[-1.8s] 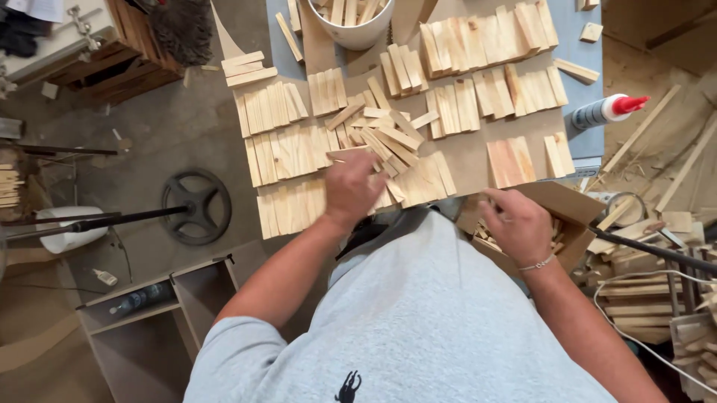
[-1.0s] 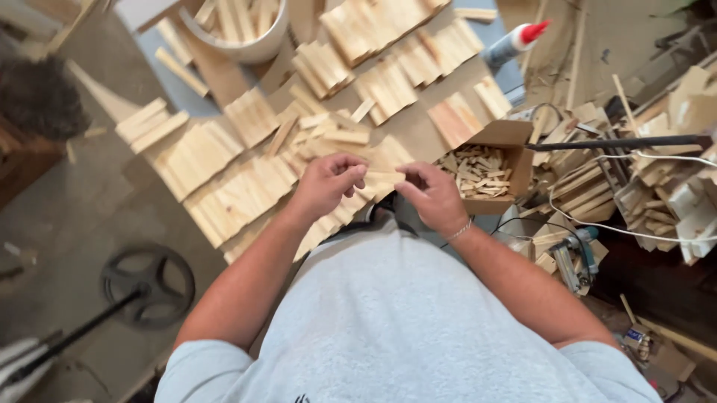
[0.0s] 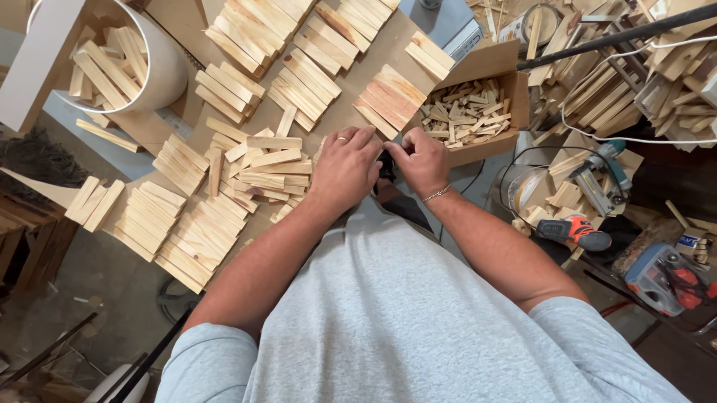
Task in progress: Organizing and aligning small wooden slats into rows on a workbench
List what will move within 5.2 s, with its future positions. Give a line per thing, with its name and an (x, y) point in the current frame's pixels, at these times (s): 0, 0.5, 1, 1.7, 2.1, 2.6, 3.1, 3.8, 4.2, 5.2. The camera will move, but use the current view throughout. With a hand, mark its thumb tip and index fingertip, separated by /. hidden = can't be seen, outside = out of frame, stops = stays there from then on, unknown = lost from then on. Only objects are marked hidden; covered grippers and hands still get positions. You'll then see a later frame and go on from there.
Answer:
tan wooden slat: (215, 172) (215, 172) (273, 156) (366, 129) stops
pale wooden slat: hidden hidden hidden hidden hidden hidden hidden (261, 188) (277, 178) (422, 78)
left hand: (380, 167)/(379, 146) (276, 159)/(268, 150) (220, 174)/(206, 165) (359, 150)/(359, 142) (359, 140)/(353, 121) (361, 133)/(360, 124) (323, 153)/(318, 153) (237, 195)/(226, 180) (210, 205)/(203, 197) (281, 166)/(277, 160)
right hand: (385, 143)/(406, 147) (393, 146)/(407, 154) (346, 174)/(363, 184) (387, 153)/(391, 153) (384, 148)/(388, 149) (382, 149)/(387, 150) (451, 91)/(455, 93) (274, 205)/(287, 188) (289, 185)/(294, 182) (434, 100)/(449, 86)

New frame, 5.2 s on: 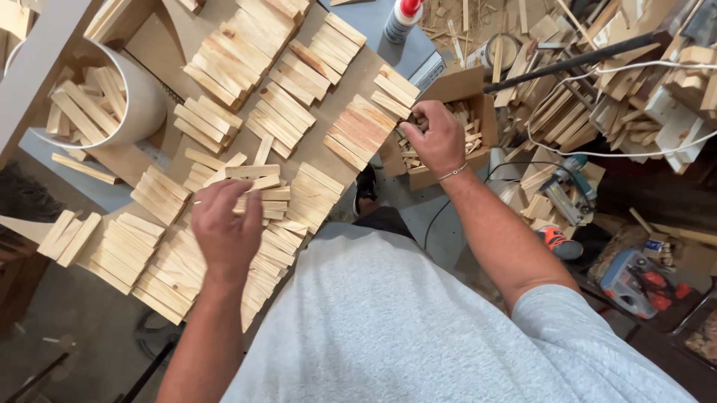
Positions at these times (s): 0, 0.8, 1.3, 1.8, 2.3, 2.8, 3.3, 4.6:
pale wooden slat: (390, 104) (394, 108) (313, 237) (288, 247) (295, 253) (312, 246) (398, 105) (388, 97)
left hand: (257, 191)/(253, 186) (245, 175)/(243, 173) (213, 242)/(211, 238) (252, 272)/(246, 264) (269, 267)/(273, 259) (298, 250)/(288, 276) (306, 214)/(309, 203) (309, 215)/(309, 206)
right hand: (403, 124)/(416, 111) (411, 118)/(415, 119) (324, 237)/(327, 235) (298, 251)/(301, 251) (310, 245)/(309, 246) (310, 251)/(302, 239) (405, 118)/(415, 108) (400, 119)/(422, 94)

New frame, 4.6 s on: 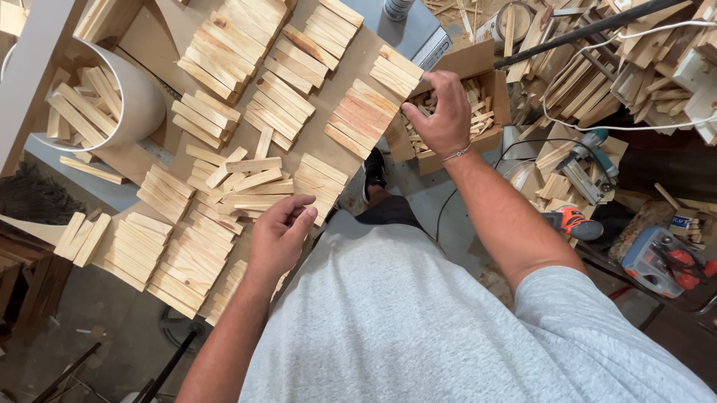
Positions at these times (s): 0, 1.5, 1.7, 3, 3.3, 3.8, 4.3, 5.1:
light pine slat: (258, 179) (258, 179) (258, 179) (258, 179) (258, 186) (276, 213) (330, 188) (402, 100)
left hand: (313, 210)/(313, 201) (320, 205)/(322, 193) (318, 206)/(320, 195) (160, 246)/(170, 249) (219, 232)/(218, 230) (244, 221)/(244, 205) (302, 182)/(305, 173) (368, 93)/(379, 76)
right hand: (405, 104)/(427, 76) (419, 103)/(418, 95) (425, 100)/(426, 87) (313, 197)/(313, 184) (275, 193)/(276, 179) (291, 198)/(295, 198) (346, 196)/(348, 180) (422, 112)/(423, 101)

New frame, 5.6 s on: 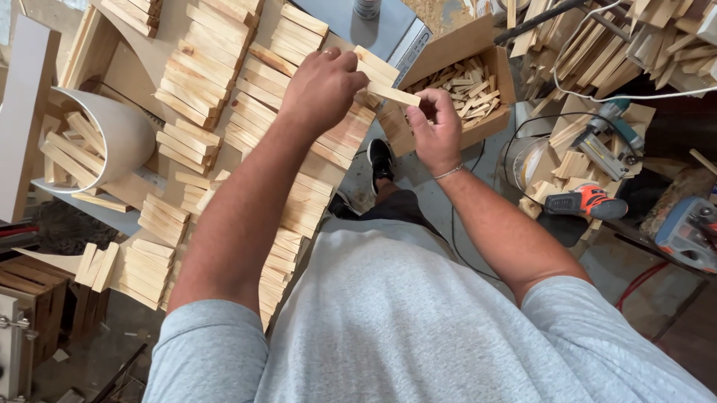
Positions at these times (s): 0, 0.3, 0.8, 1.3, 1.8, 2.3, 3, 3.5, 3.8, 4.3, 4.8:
light pine slat: (393, 94) (397, 103) (393, 97) (369, 88) stops
orange-streaked wooden slat: hidden (365, 96) (357, 86) (353, 118) (360, 115) (354, 109) stops
cream wooden slat: hidden hidden hidden hidden hidden hidden (251, 208) (251, 208) (249, 208) (293, 194) (307, 182)
yellowish wooden slat: hidden hidden hidden hidden hidden hidden hidden hidden hidden (242, 243) (231, 256)
left hand: (351, 86)/(359, 85) (349, 85)/(361, 82) (324, 68)/(344, 68) (344, 128)/(342, 118) (344, 125)/(346, 114) (304, 141)/(303, 124) (227, 307)/(231, 298) (259, 277)/(245, 274) (222, 258)/(205, 252) (222, 242)/(222, 244) (208, 259)/(208, 260)
right hand: (411, 107)/(417, 100) (413, 117)/(422, 107) (409, 114)/(415, 108) (384, 108)/(392, 109) (387, 102)/(390, 101) (403, 108)/(404, 105) (311, 209)/(307, 205) (257, 239)/(246, 228) (265, 234)/(253, 225) (298, 220)/(294, 212) (321, 204)/(315, 187)

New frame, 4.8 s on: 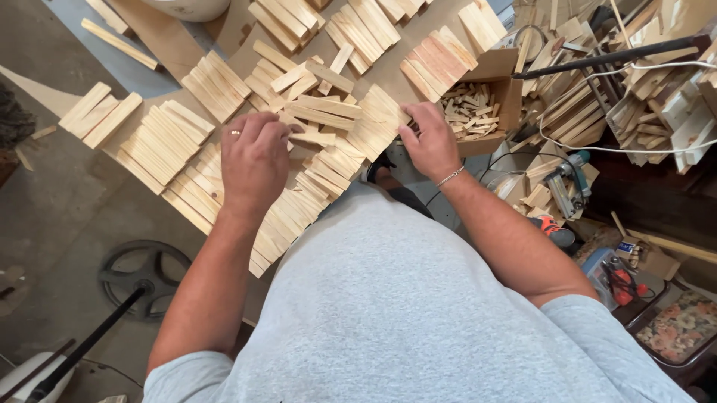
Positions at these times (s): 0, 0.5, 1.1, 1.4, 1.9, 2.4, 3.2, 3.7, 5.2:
yellowish wooden slat: (313, 139) (316, 169) (388, 107) (402, 101) (399, 100) (396, 98) (400, 91) stops
bunch of pale slats: (374, 127) (374, 127) (374, 127) (374, 127) (374, 127) (374, 127) (378, 127) (386, 120) (391, 111)
left hand: (284, 135)/(285, 134) (296, 164)/(298, 161) (369, 109)/(371, 98) (390, 99)/(388, 96) (402, 90)/(387, 86) (390, 86)/(394, 75) (371, 117)/(370, 114) (365, 130)/(370, 112) (378, 129)/(383, 114)
right hand: (400, 127)/(401, 107) (420, 118)/(418, 113) (409, 126)/(405, 122) (420, 120)/(420, 117) (425, 117)/(438, 118) (422, 114)/(431, 118) (385, 151)/(404, 131) (398, 144)/(421, 128) (406, 146)/(424, 127)

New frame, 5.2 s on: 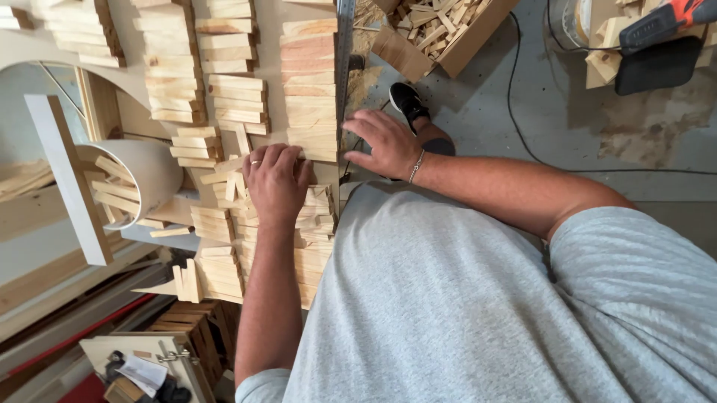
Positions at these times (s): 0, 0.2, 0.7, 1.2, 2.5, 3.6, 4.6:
left hand: (308, 164)/(298, 152) (308, 162)/(300, 150) (310, 164)/(301, 150) (311, 163)/(300, 155) (317, 169)/(310, 158) (314, 229)/(307, 231) (359, 135)/(331, 137)
right hand: (346, 151)/(342, 124) (343, 156)/(345, 142) (349, 152)/(349, 141) (361, 56)/(353, 36) (311, 33)/(318, 30) (415, 97)/(421, 88) (457, 26)/(456, 18)

